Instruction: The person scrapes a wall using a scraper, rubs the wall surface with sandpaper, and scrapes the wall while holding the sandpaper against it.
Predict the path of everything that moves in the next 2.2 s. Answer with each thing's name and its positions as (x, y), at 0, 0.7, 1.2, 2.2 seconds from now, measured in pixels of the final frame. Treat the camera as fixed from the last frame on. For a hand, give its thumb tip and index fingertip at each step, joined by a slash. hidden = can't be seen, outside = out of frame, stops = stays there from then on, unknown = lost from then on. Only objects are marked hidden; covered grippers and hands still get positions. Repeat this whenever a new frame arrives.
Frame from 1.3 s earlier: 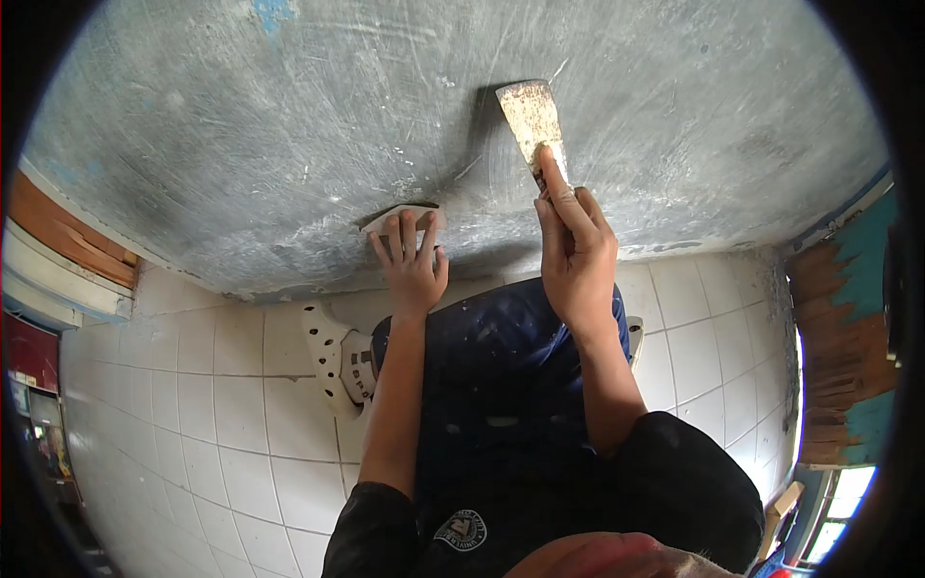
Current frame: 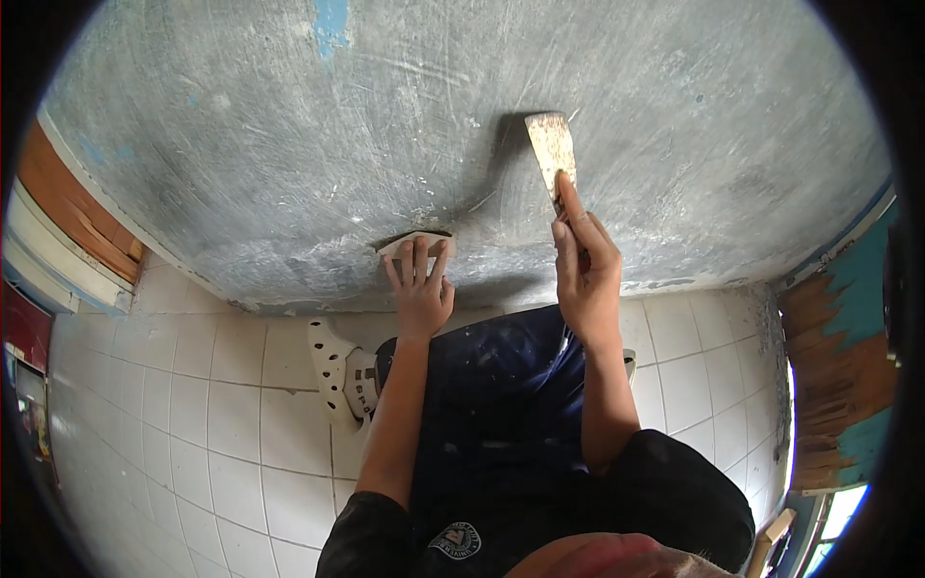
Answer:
rusty metal scraper: (555, 166) (582, 211) (580, 199) (574, 193)
right hand: (559, 227)/(566, 178) (569, 272)/(597, 216) (565, 252)/(596, 200) (560, 241)/(573, 193)

